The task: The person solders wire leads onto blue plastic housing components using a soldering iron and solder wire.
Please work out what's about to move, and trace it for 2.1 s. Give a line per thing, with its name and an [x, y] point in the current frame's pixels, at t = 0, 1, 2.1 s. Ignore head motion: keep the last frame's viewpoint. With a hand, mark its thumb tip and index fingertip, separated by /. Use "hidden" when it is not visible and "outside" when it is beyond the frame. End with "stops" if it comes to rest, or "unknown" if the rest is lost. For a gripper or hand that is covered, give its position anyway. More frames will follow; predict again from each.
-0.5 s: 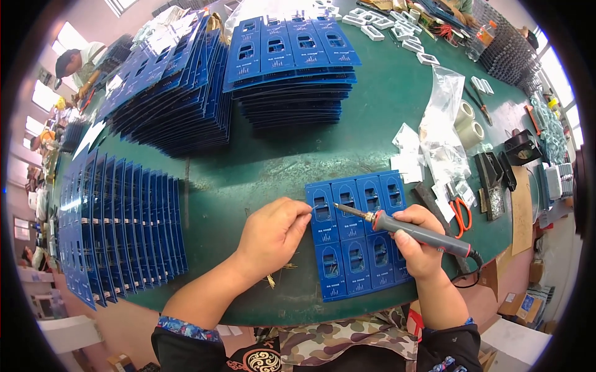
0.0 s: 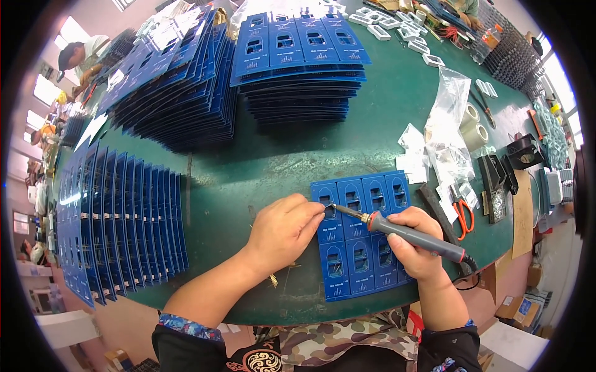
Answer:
gray soldering iron: [405, 233] [417, 228] [477, 302]
thin solder wire: [328, 206] [325, 201] [414, 321]
left hand: [320, 217]/[319, 210] [316, 215]/[318, 205] [364, 338]/[364, 330]
right hand: [389, 237]/[392, 221] [405, 229]/[405, 214] [462, 301]/[481, 293]

